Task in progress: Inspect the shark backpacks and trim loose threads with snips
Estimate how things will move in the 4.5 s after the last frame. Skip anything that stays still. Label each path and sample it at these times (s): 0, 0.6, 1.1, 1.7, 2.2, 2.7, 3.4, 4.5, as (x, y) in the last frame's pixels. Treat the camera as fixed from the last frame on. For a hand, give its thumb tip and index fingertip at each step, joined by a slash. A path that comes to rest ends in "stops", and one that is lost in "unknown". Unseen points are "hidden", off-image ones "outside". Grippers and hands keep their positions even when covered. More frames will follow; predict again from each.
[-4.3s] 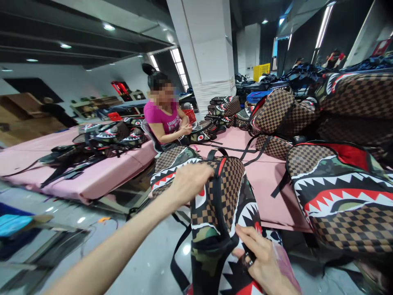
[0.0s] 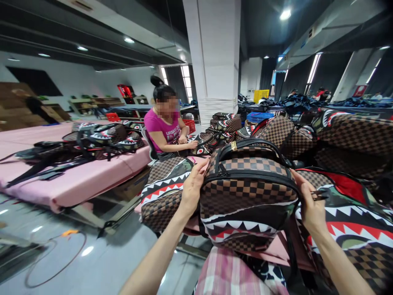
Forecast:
brown checkered shark backpack: (247, 199) (247, 204) (253, 207) (263, 204) (273, 203) (266, 206) (267, 205) (276, 200)
small black thread snips: (318, 196) (304, 209) (330, 196) (325, 191) (319, 182) (315, 173) (301, 177) (304, 193)
left hand: (201, 172)/(205, 160) (211, 173)/(213, 178) (246, 149)/(245, 147) (239, 159)/(235, 151) (298, 170)/(296, 165) (293, 169)/(288, 171) (295, 163)/(283, 163) (292, 202)/(299, 200)
right hand: (304, 183)/(294, 173) (290, 192)/(286, 177) (307, 184)/(296, 173) (306, 181)/(299, 179) (306, 175)/(306, 183) (305, 169)/(306, 176) (308, 178)/(303, 177) (308, 195)/(309, 189)

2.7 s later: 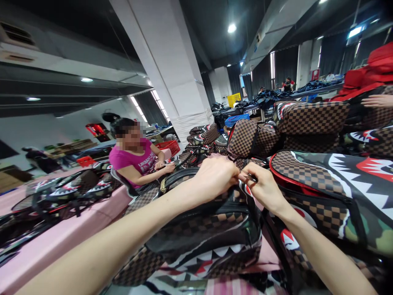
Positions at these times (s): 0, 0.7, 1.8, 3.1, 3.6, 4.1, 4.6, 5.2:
brown checkered shark backpack: (206, 231) (205, 229) (207, 224) (201, 239) stops
small black thread snips: (252, 178) (240, 185) (243, 202) (233, 220) (237, 219) (234, 221) (234, 222) (238, 219)
left hand: (232, 180)/(231, 181) (232, 174)/(225, 176) (221, 222)/(227, 217) (219, 254)/(226, 246) (218, 256)/(225, 250) stops
right hand: (243, 176)/(244, 183) (245, 186)/(244, 185) (247, 204)/(246, 197) (236, 213)/(234, 218) (245, 215)/(239, 212) (241, 219)/(235, 216) (243, 217)/(236, 213) (247, 216)/(242, 213)

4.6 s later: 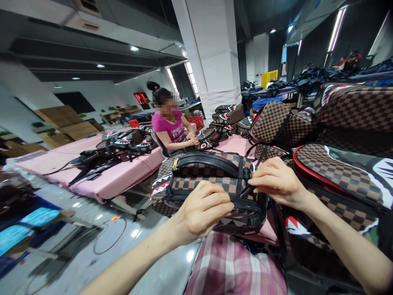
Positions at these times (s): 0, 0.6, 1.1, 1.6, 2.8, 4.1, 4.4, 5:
brown checkered shark backpack: (216, 193) (216, 193) (218, 194) (216, 194) (222, 181) (208, 174) (209, 173) (213, 174)
small black thread snips: (246, 191) (250, 190) (266, 162) hidden hidden (231, 179) (243, 157) (236, 175)
left hand: (227, 212)/(235, 209) (229, 211)/(236, 208) (228, 212)/(235, 210) (176, 161)/(182, 154) (200, 171)/(201, 177) (209, 190)/(207, 189) (205, 189)/(203, 194) (201, 150)/(209, 144)
right hand: (255, 190)/(250, 185) (260, 190)/(255, 186) (250, 173)/(249, 158) (252, 165)/(249, 158) unknown

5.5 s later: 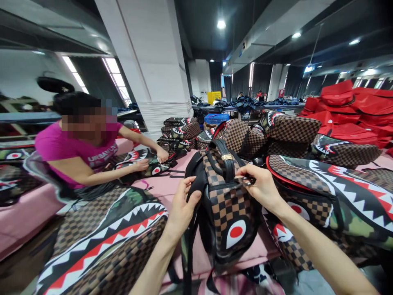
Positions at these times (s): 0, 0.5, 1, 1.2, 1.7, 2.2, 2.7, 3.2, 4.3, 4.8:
brown checkered shark backpack: (225, 206) (216, 203) (218, 199) (217, 200) (213, 203) (213, 203) (214, 197) (215, 198) (214, 203) (214, 205)
small black thread snips: (249, 179) (271, 178) (282, 222) (269, 220) (252, 239) (249, 234) (256, 236) (267, 228) (245, 218) (246, 217)
left hand: (203, 187)/(199, 178) (220, 218)/(213, 210) (239, 217)/(238, 220) (235, 220)/(238, 229) (235, 229)/(237, 239) (236, 230)/(239, 241) (238, 255)/(237, 266) (240, 223)/(242, 227) (243, 233)/(244, 245) (241, 233)/(242, 244)
right hand: (241, 176)/(237, 177) (258, 175)/(255, 174) (270, 221)/(267, 217) (267, 229)/(266, 211) (250, 233)/(246, 238) (249, 229)/(246, 237) (255, 232)/(250, 238) (266, 238)/(260, 234) (258, 222)/(253, 216) (257, 221)/(253, 216)

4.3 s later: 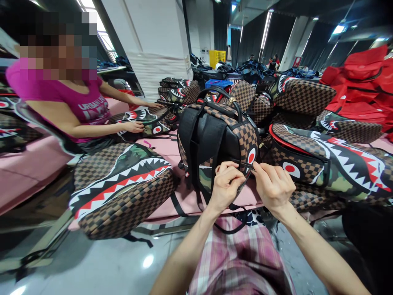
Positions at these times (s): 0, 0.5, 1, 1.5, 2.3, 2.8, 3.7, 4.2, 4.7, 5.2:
brown checkered shark backpack: (218, 152) (218, 152) (217, 152) (217, 151) (220, 150) (223, 155) (220, 161) (232, 166) (250, 170) (246, 172)
small black thread snips: (246, 166) (247, 165) (247, 165) (248, 164) (250, 164) (244, 161) (272, 152) (272, 145) (312, 174) (318, 168)
left hand: (243, 176)/(243, 184) (242, 176)/(242, 183) (241, 177)/(240, 185) (237, 173)/(235, 180) (243, 174)/(241, 183) (203, 146)/(199, 142) (176, 133)/(171, 133) (228, 155)/(221, 146) (276, 193)/(275, 188) (285, 198)/(274, 187)
right hand: (257, 170)/(253, 164) (256, 168)/(254, 163) (257, 169)/(253, 163) (257, 167)/(253, 162) (257, 166)/(252, 161) (242, 159)/(247, 146) (268, 149)/(261, 138) (266, 144)/(266, 133) (292, 171)/(299, 160) (300, 161)/(300, 160)

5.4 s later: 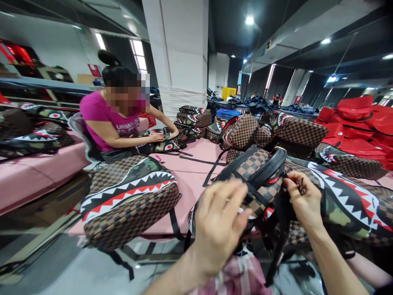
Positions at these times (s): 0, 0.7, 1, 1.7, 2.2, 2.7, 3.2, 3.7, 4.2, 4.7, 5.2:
brown checkered shark backpack: (246, 197) (238, 193) (239, 191) (239, 195) (238, 191) (238, 192) (240, 198) (234, 188) (235, 194) (239, 197) (247, 195)
small black thread snips: (300, 187) (284, 171) (281, 161) (267, 157) (270, 136) (277, 138) (259, 140) (237, 140) (228, 135) (257, 141) (258, 138)
left hand: (253, 216)/(257, 198) (259, 167)/(256, 150) (237, 156)/(234, 140) (261, 183)/(258, 170) (260, 187)/(252, 165) (256, 173)/(243, 155) (257, 182)/(245, 167) (205, 151)/(207, 155) (219, 148)/(212, 154) (221, 144)/(212, 156) (257, 168)/(250, 160)
right hand: (286, 179)/(286, 179) (275, 163)/(272, 164) (271, 157)/(270, 160) (268, 159)/(263, 153) (255, 140)/(251, 142) (262, 141)/(258, 143) (248, 148)/(240, 142) (232, 150)/(224, 150) (222, 144)/(230, 149) (252, 149)/(255, 151) (249, 147)/(255, 153)

